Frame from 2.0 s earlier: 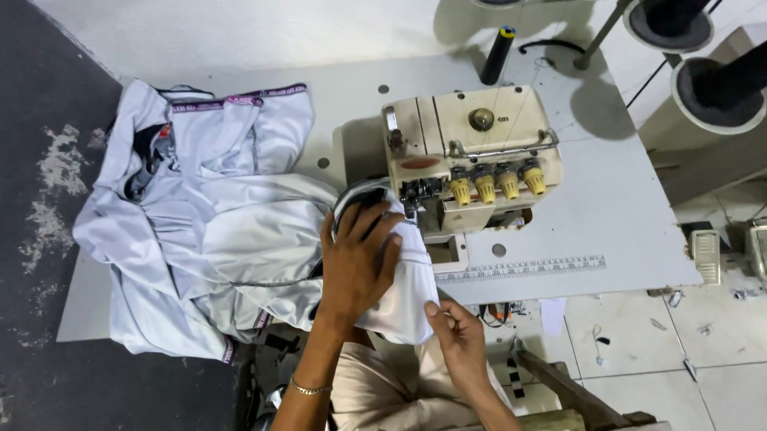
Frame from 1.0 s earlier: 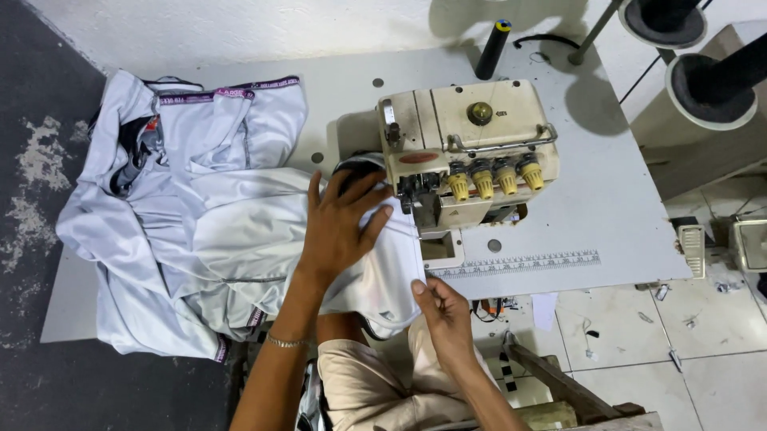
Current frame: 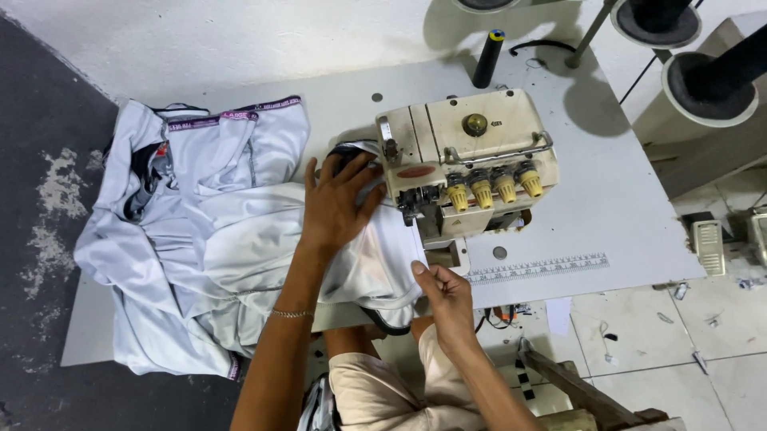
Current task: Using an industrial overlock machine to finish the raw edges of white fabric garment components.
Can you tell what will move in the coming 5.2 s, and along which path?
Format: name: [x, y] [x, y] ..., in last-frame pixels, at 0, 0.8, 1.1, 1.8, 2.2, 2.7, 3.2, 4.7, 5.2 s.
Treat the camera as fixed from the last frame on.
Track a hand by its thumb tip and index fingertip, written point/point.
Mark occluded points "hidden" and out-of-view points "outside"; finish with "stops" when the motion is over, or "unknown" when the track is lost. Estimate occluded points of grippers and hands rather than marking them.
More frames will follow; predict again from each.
left hand: [382, 188]/[381, 171] [289, 219]/[273, 196] [386, 232]/[388, 218] [400, 234]/[401, 212] [396, 229]/[396, 208] [395, 223]/[393, 202] [392, 207]/[387, 191] [376, 230]/[399, 222] [382, 214]/[393, 209]
right hand: [418, 267]/[414, 283] [428, 292]/[423, 306] [427, 317]/[427, 326] [427, 301]/[429, 303] [430, 293]/[428, 295] [432, 285]/[430, 292] [426, 274]/[425, 278] [429, 296]/[433, 306] [423, 282]/[428, 295]

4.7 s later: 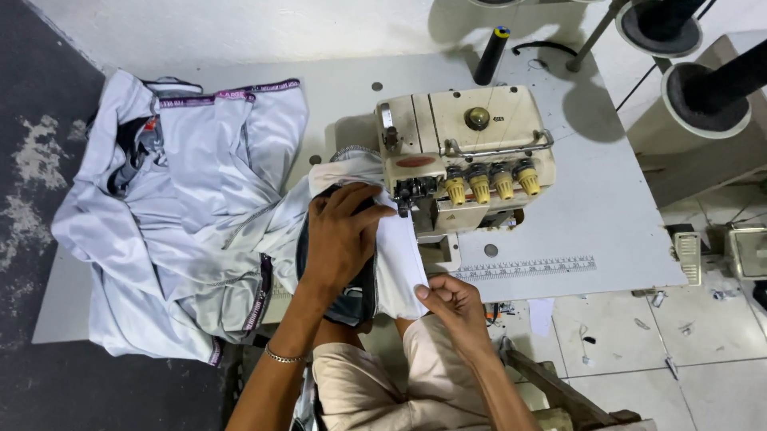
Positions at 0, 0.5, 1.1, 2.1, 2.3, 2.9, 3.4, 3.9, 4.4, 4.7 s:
left hand: [368, 221]/[392, 214] [374, 206]/[386, 201] [351, 252]/[342, 236] [383, 220]/[388, 202] [379, 204]/[382, 189] [336, 205]/[335, 198] [283, 175]/[280, 180] [389, 238]/[392, 231] [385, 220]/[387, 211] [381, 206]/[380, 200]
right hand: [417, 291]/[421, 301] [412, 277]/[417, 290] [412, 277]/[412, 272] [412, 295]/[423, 281] [409, 278]/[421, 266] [403, 254]/[419, 246] [397, 255]/[397, 250] [409, 258]/[409, 261] [405, 246]/[406, 253] [404, 233]/[413, 244]

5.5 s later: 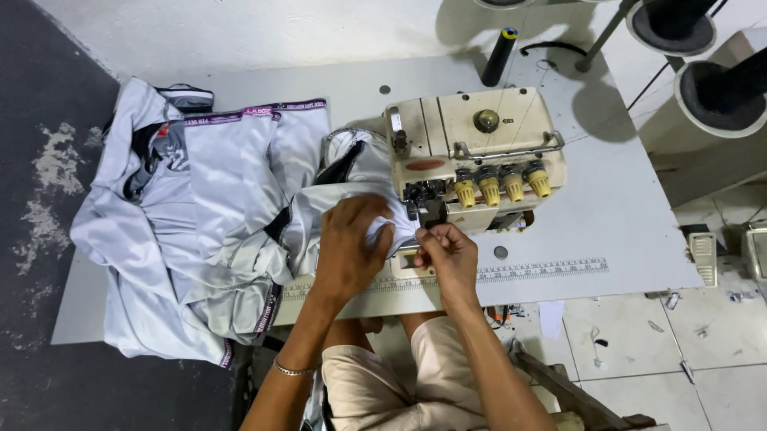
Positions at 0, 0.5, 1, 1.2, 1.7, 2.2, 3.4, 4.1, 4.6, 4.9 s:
white jersey garment with purple and black trim: [276, 213] [278, 209] [276, 209] [282, 212] [275, 200] [264, 205] [274, 245] [277, 242] [282, 236] [278, 242]
left hand: [390, 228]/[393, 227] [394, 233]/[404, 239] [396, 228]/[401, 229] [392, 229]/[403, 224] [381, 220]/[404, 211] [378, 189]/[384, 183] [399, 266]/[399, 227] [424, 273]/[419, 222] [416, 252]/[413, 218] [405, 244]/[408, 212]
right hand: [417, 233]/[423, 242] [417, 226]/[424, 237] [421, 221]/[422, 240] [428, 222]/[425, 245] [423, 253]/[421, 270] [424, 251]/[421, 270] [416, 260]/[413, 267] [434, 252]/[427, 260] [429, 256]/[423, 259] [427, 257]/[420, 259]

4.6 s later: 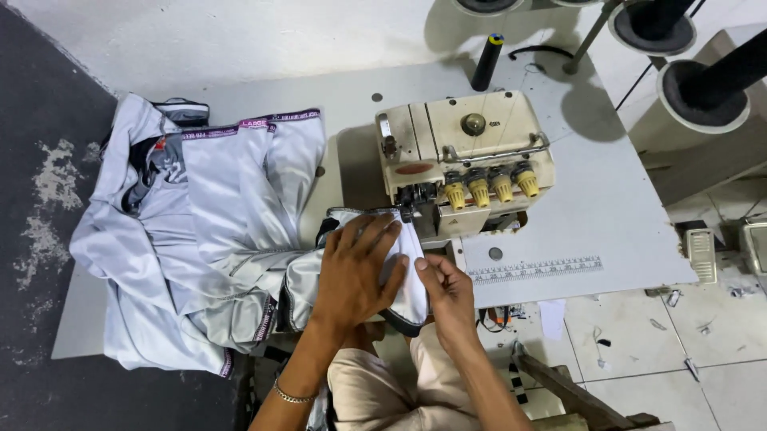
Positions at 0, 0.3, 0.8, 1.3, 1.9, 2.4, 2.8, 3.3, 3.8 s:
white jersey garment with purple and black trim: [273, 245] [270, 251] [287, 236] [291, 234] [291, 229] [282, 227] [283, 227] [280, 226] [259, 222]
left hand: [405, 257]/[401, 223] [394, 249]/[396, 218] [261, 219]/[264, 216] [404, 253]/[399, 233] [392, 230]/[395, 208] [385, 214]/[389, 207] [398, 240]/[394, 220] [392, 215]/[391, 197] [353, 181]/[357, 157]
right hand: [420, 261]/[414, 263] [418, 261]/[411, 264] [419, 296]/[411, 280] [418, 310]/[421, 330] [420, 293]/[420, 278] [414, 276]/[414, 267] [414, 275]/[412, 271] [409, 266]/[407, 261] [358, 258]/[378, 240]

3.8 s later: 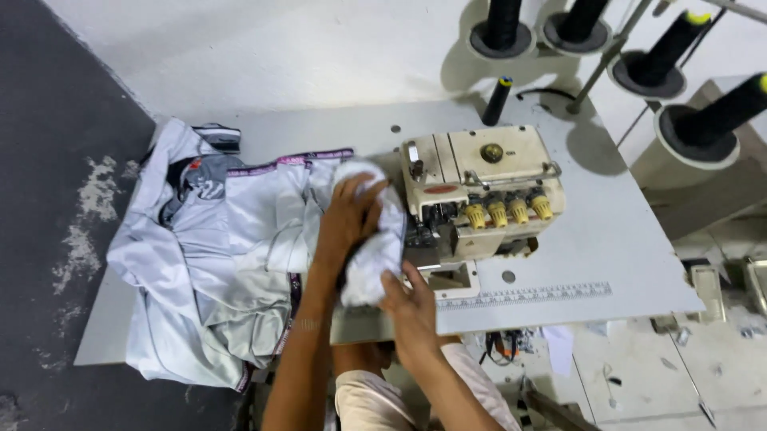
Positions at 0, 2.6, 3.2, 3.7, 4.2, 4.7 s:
white jersey garment with purple and black trim: [294, 239] [35, 106] [261, 263] [245, 265] [257, 261] [251, 257]
left hand: [382, 205]/[386, 183] [26, 126]/[60, 138] [336, 365]/[331, 330] [301, 269]/[305, 265] [297, 288]/[296, 262] [288, 284]/[300, 284]
right hand: [387, 275]/[402, 262] [411, 375]/[406, 368] [413, 399]/[407, 392] [382, 377]/[375, 369] [353, 346]/[349, 334] [331, 337]/[330, 327]

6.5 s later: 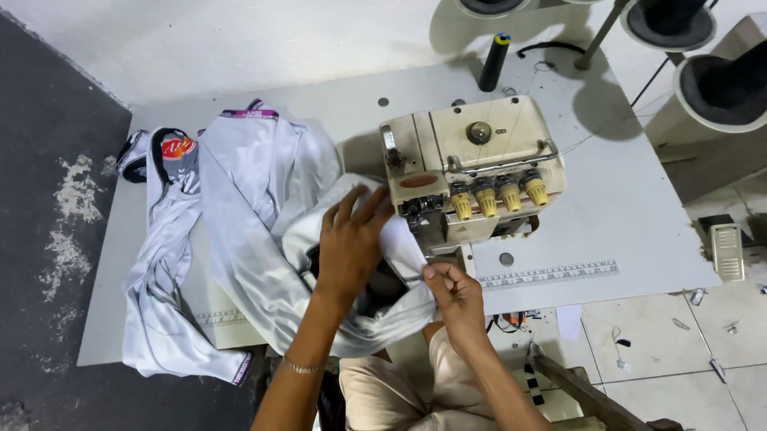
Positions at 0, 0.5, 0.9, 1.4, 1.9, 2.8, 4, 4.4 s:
white jersey garment with purple and black trim: [300, 237] [297, 233] [296, 232] [294, 232] [299, 244] [295, 244] [294, 244] [307, 251]
left hand: [370, 226]/[393, 200] [375, 224]/[389, 206] [378, 206]/[389, 199] [373, 189]/[385, 177] [377, 217]/[383, 191] [398, 243]/[394, 210] [379, 207]/[378, 194] [409, 253]/[405, 230]
right hand: [426, 271]/[422, 275] [430, 262]/[427, 272] [427, 260]/[422, 268] [423, 263]/[421, 275] [423, 301]/[421, 309] [428, 304]/[426, 309] [422, 291]/[440, 319] [441, 312]/[452, 341]

